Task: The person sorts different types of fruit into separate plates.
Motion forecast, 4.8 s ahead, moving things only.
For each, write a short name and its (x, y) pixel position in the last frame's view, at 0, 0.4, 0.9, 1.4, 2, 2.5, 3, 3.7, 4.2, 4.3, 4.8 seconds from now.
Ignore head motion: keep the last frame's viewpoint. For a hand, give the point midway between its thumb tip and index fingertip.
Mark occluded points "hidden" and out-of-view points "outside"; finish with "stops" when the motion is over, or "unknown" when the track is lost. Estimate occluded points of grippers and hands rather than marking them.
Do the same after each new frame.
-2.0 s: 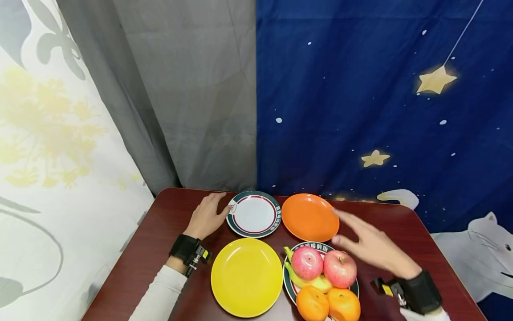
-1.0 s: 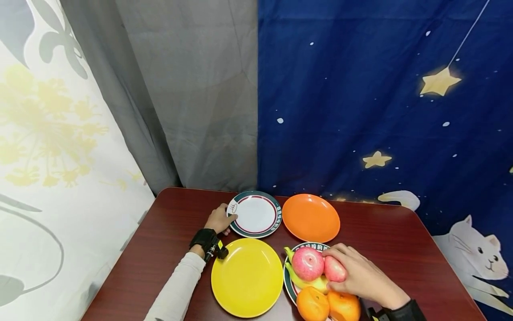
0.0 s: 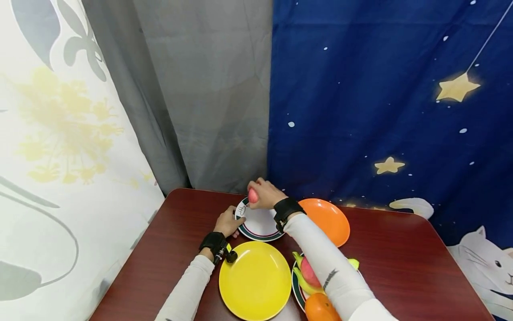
pale red apple: (256, 194) (252, 209) stops
pink-red apple: (310, 272) (310, 272) (310, 272) (310, 272) (314, 267) (313, 264) (293, 197) (274, 210) (272, 212) (273, 211) (278, 214)
left hand: (245, 215) (245, 214) (245, 214) (245, 213) (245, 214) (245, 214) (245, 214) (245, 214) (246, 214) (245, 214) (235, 225)
right hand: (253, 199) (248, 211) (249, 194) (286, 219) (300, 264) (306, 268) (287, 203) (272, 212) (270, 213) (270, 211) (301, 215)

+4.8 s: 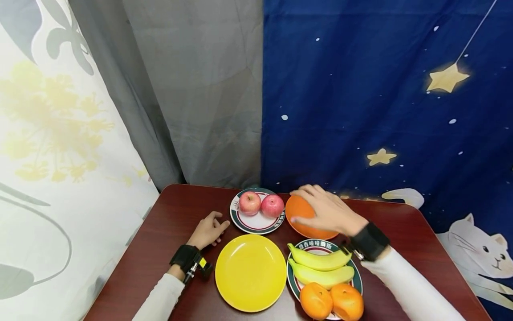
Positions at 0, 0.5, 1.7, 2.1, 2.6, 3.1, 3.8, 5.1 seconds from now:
orange mandarin: (316, 301) (314, 298) (304, 268) (248, 247) (244, 267) (247, 264) stops
orange mandarin: (346, 302) (346, 302) (346, 302) (346, 302) (346, 302) (346, 302) (346, 302) (335, 281)
left hand: (230, 220) (232, 249) (233, 256) stops
right hand: (295, 209) (296, 293) (292, 272) (239, 248) (236, 272) (233, 266) (306, 265) (321, 276)

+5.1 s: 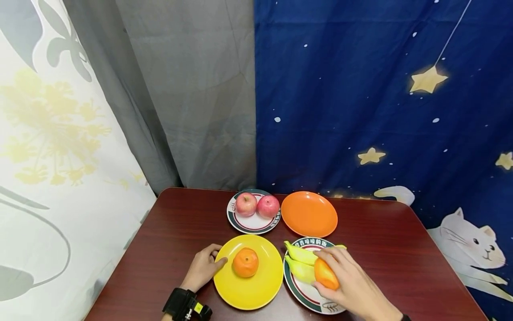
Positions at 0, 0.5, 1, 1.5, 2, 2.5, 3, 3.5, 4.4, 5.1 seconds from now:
orange mandarin: (328, 273) (276, 266) (264, 276) stops
yellow banana: (305, 273) (305, 273) (305, 273) (305, 273) (305, 273) (305, 273) (333, 271) (331, 281) (329, 203) (315, 218)
left hand: (230, 255) (230, 255) (230, 255) (226, 245) (274, 217) (333, 258) (332, 277) (336, 289) (336, 213) (324, 222)
right hand: (316, 271) (268, 268) (257, 278) (287, 229) (335, 200) (337, 212) stops

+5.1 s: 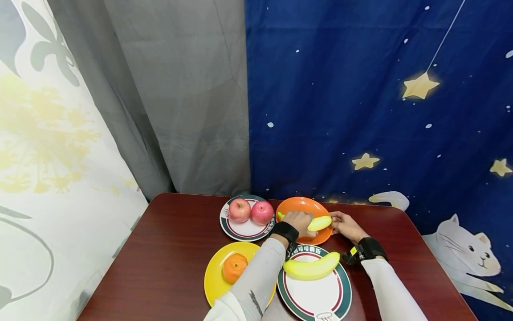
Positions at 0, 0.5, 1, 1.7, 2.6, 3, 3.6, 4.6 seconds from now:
yellow banana: (311, 269) (311, 269) (311, 269) (315, 273) (313, 269) (317, 220) (313, 203) hidden
left hand: (319, 228) (318, 230) (327, 218) (328, 278) (319, 270) (329, 221) (322, 207) unknown

